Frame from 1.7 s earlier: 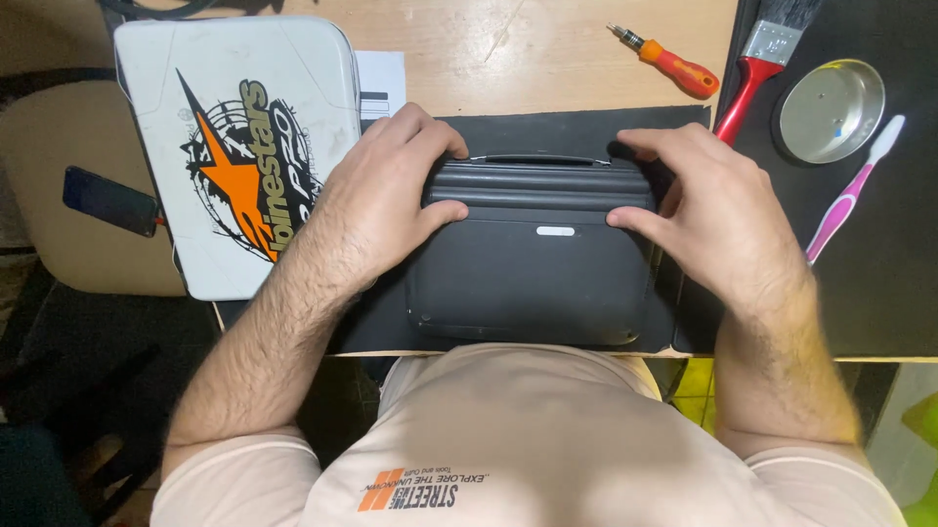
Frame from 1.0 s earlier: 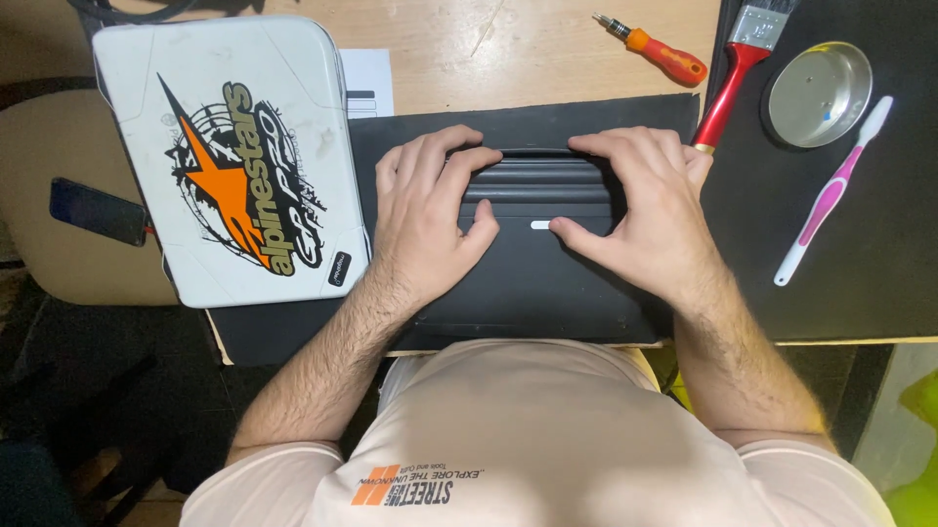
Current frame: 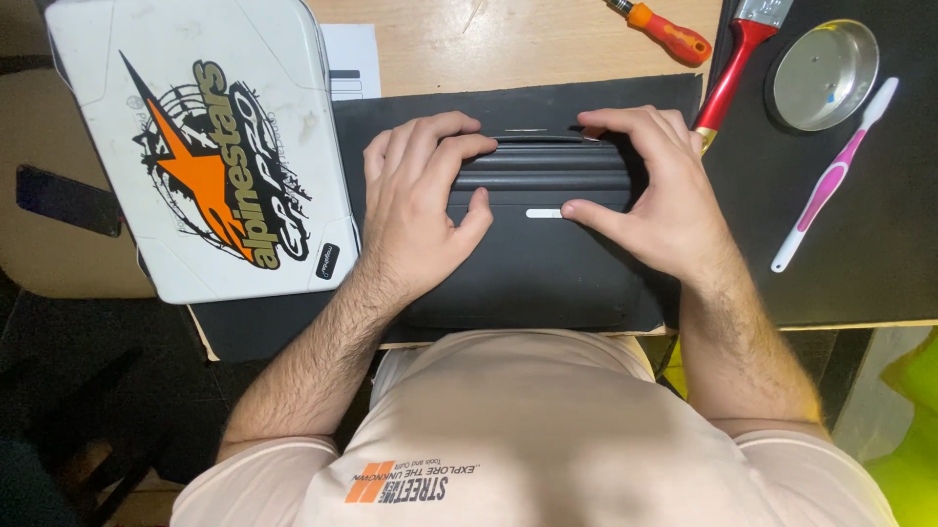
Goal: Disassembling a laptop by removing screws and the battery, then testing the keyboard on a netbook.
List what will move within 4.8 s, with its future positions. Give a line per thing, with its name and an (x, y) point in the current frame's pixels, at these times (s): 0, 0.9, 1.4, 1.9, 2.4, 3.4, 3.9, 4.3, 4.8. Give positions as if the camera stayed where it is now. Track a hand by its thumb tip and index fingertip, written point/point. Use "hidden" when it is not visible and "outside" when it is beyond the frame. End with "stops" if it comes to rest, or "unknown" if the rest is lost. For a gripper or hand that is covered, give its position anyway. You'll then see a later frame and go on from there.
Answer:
left hand: (477, 192)/(487, 148) (477, 196)/(478, 135) (451, 184)/(461, 133) (470, 197)/(456, 127) (485, 180)/(489, 148) (544, 135)/(492, 128) (542, 128)/(494, 123) (532, 167)/(515, 125) (487, 199)/(511, 142)
right hand: (563, 211)/(580, 125) (565, 214)/(575, 129) (552, 208)/(579, 124) (585, 200)/(615, 122) (645, 183)/(643, 158) (583, 197)/(623, 147) (584, 199)/(617, 149) (641, 186)/(648, 139) (551, 210)/(584, 141)

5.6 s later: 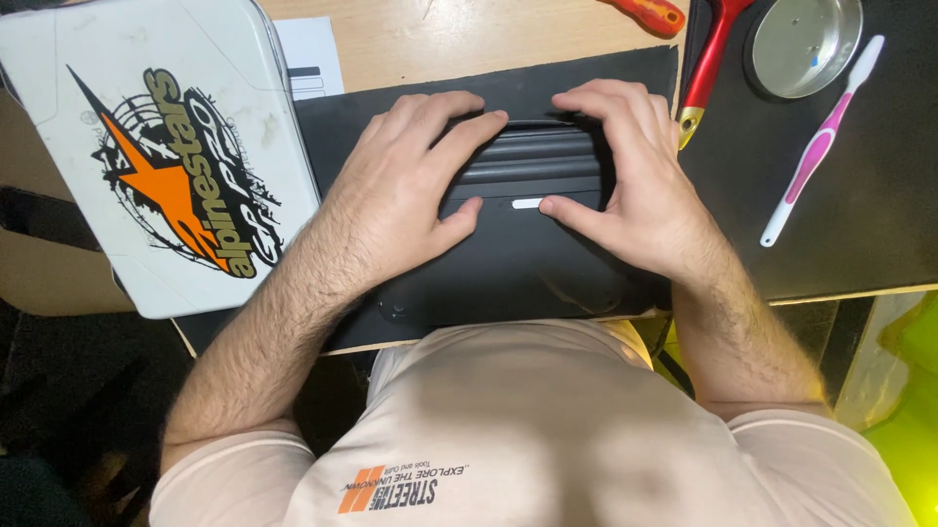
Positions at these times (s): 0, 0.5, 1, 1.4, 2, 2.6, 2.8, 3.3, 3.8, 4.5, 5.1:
black ribbed laptop battery: (510, 158) (519, 156) (513, 155) (521, 126) (637, 60) (610, 71) (619, 66) (613, 68) (605, 68) (599, 71) (499, 159)
left hand: (471, 204)/(498, 119) (462, 159)/(501, 144) (462, 152)/(489, 139) (396, 170)/(367, 175) (556, 246)/(545, 210) (553, 257)/(549, 206) (556, 257)/(554, 208) (565, 262)/(547, 208) (554, 262)/(551, 208) (558, 263)/(540, 202) (428, 187)/(411, 126)
right hand: (546, 203)/(558, 105) (565, 186)/(570, 138) (568, 168)/(565, 131) (601, 147)/(610, 116) (680, 151)/(655, 130) (671, 156)/(651, 129) (671, 153)/(653, 131) (670, 155)/(653, 129) (667, 156)/(651, 130) (663, 157)/(651, 132) (594, 185)/(596, 149)

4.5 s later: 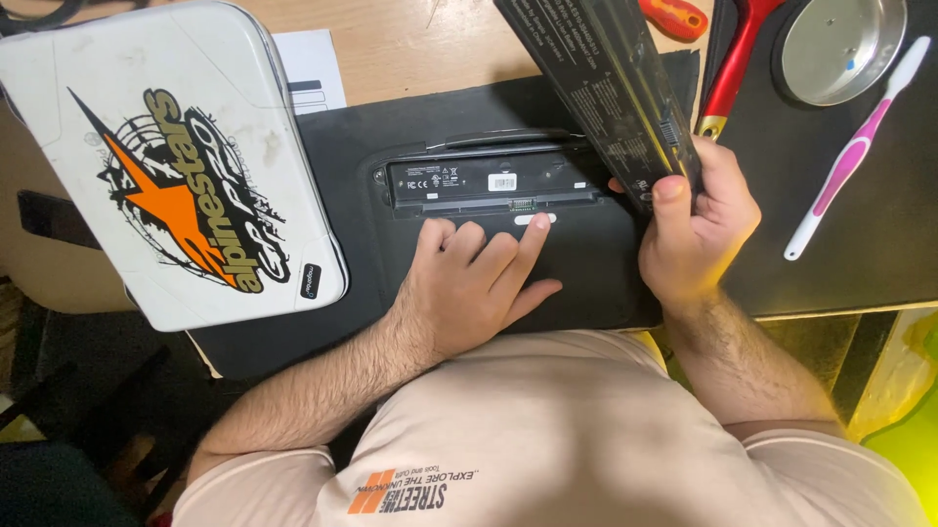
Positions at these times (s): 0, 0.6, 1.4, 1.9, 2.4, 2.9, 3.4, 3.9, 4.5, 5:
black ribbed laptop battery: (605, 85) (499, 179) (506, 183) (505, 183) (503, 183) (502, 185) (501, 183) (500, 177) (498, 178) (505, 174)
left hand: (562, 279)/(544, 219) (424, 212)/(407, 147) (406, 221)/(384, 203) (400, 220)/(384, 203) (399, 217)/(384, 203) (399, 220)/(383, 205) (396, 217)/(383, 205) (404, 215)/(369, 161) (401, 215)/(385, 143) (403, 215)/(384, 141)
right hand: (671, 180)/(660, 146) (597, 211)/(599, 172) (590, 200)/(614, 203) (594, 204)/(617, 211) (590, 199)/(612, 212) (588, 201)/(614, 215) (588, 200)/(614, 218) (594, 180)/(607, 184) (558, 208)/(574, 151) (540, 216)/(561, 125)

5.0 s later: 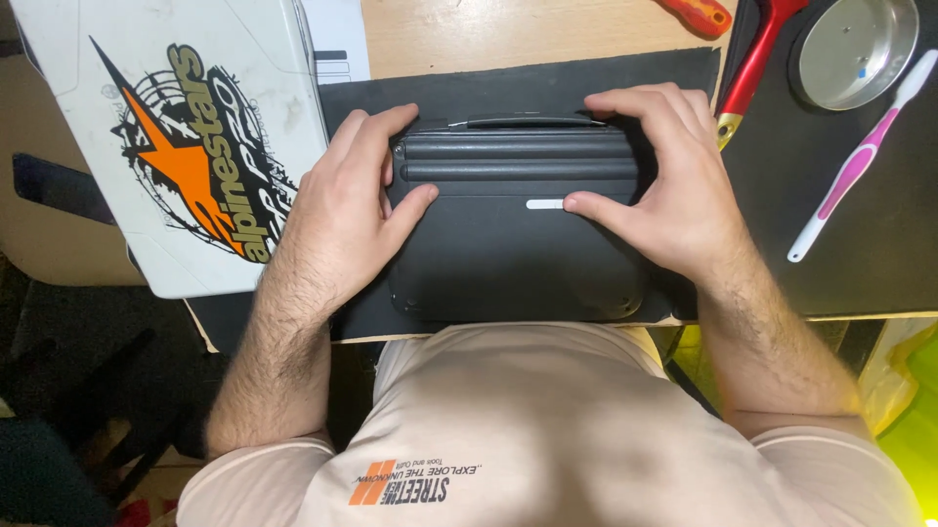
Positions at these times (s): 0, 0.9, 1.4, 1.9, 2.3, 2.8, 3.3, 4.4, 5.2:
dark gray netbook: (519, 224) (536, 231) (553, 238) (461, 333) (544, 280) (514, 204) (530, 204) (594, 184) (614, 189)
black ribbed laptop battery: (519, 161) (519, 161) (566, 161) hidden hidden hidden hidden hidden hidden
orange-handled screwdriver: (695, 10) (695, 10) (695, 10) (695, 10) (695, 10) (695, 10) (702, 3) outside outside
red-handled paintbrush: (775, 18) (775, 18) (775, 18) (775, 18) (775, 18) (775, 18) outside outside outside
left hand: (426, 191)/(414, 113) (551, 187)/(487, 94) (575, 136)/(475, 132) (365, 85)/(518, 177) (227, 259)/(397, 167) (404, 225)/(395, 183) (457, 261)/(394, 202) (521, 282)/(422, 135) (390, 179)/(246, 101)
right hand: (563, 200)/(592, 108) (621, 265)/(698, 159) (695, 335)/(691, 186) (559, 185)/(516, 130) (701, 196)/(665, 148) (720, 112)/(718, 121) (702, 24)/(721, 12) outside (575, 265)/(599, 194)

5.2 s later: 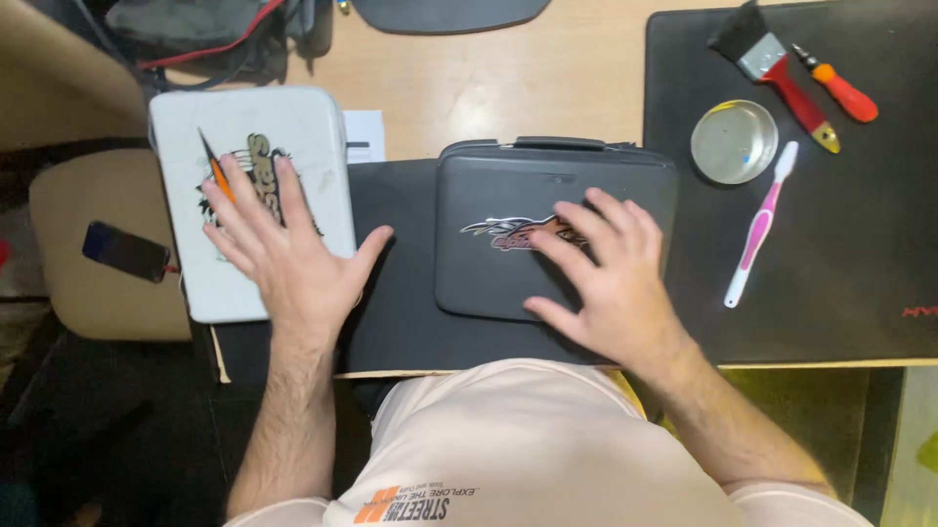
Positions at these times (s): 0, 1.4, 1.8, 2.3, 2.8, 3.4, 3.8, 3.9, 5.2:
dark gray netbook: (554, 231) (573, 236) (578, 232) stops
white netbook with orange star sticker: (252, 202) (336, 249) (344, 242) stops
round metal tin lid: (733, 142) (733, 142) (733, 142) (733, 142) (748, 131) (743, 116) stops
left hand: (389, 228)/(294, 165) (387, 349)/(399, 281) (405, 338)/(411, 273) (408, 340)/(418, 273) (489, 324)/(484, 325) (490, 332)/(503, 312) (560, 314)/(591, 276) (586, 469)/(594, 342) (495, 317)/(523, 260)
right hand: (533, 297)/(543, 235) (515, 337)/(512, 254) (513, 324)/(512, 240) (514, 327)/(513, 242) (739, 183)/(732, 192) (639, 312)/(603, 291) (666, 418)/(611, 212) (696, 412)/(650, 210) (633, 312)/(702, 231)

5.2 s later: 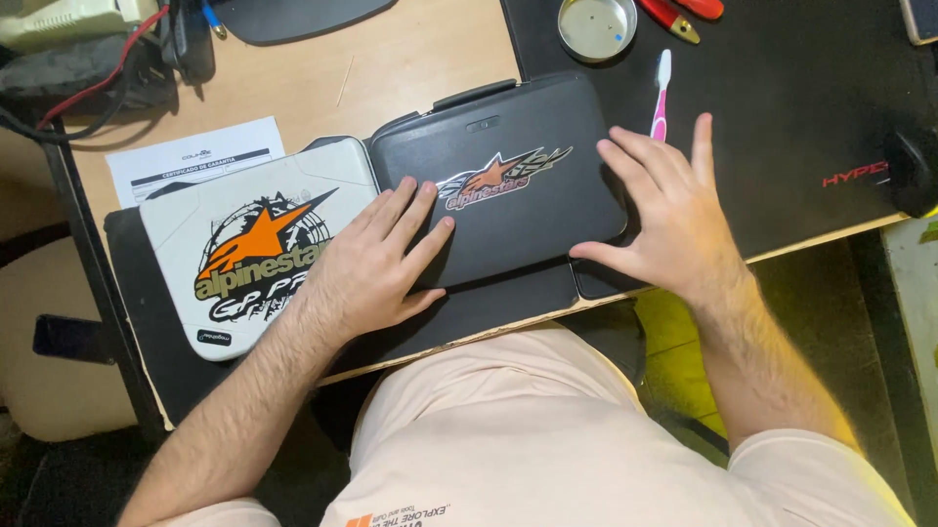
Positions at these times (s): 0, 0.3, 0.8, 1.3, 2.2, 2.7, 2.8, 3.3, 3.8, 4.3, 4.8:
dark gray netbook: (498, 183) (500, 179) (516, 176) (488, 141) stops
white netbook with orange star sticker: (270, 249) (270, 249) (270, 249) (270, 249) (270, 249) (270, 249) (270, 249) (270, 249) (270, 249) (289, 248) (260, 245)
left hand: (441, 291)/(448, 221) (442, 289)/(462, 228) (423, 248)/(426, 193) outside (529, 262)/(488, 183) (468, 289)/(426, 217) (445, 285)/(419, 238) (398, 299)/(375, 321) (326, 325)/(282, 288) (251, 356)/(207, 287) (127, 391)/(139, 288)
right hand: (570, 249)/(603, 147) (586, 245)/(641, 165) (590, 239)/(655, 157) (588, 244)/(618, 202) (495, 243)/(493, 175) (556, 218)/(587, 138) (594, 199)/(605, 150) (703, 173)/(686, 175) (554, 263)/(568, 237) (410, 308)/(400, 302) (407, 309)/(397, 302)

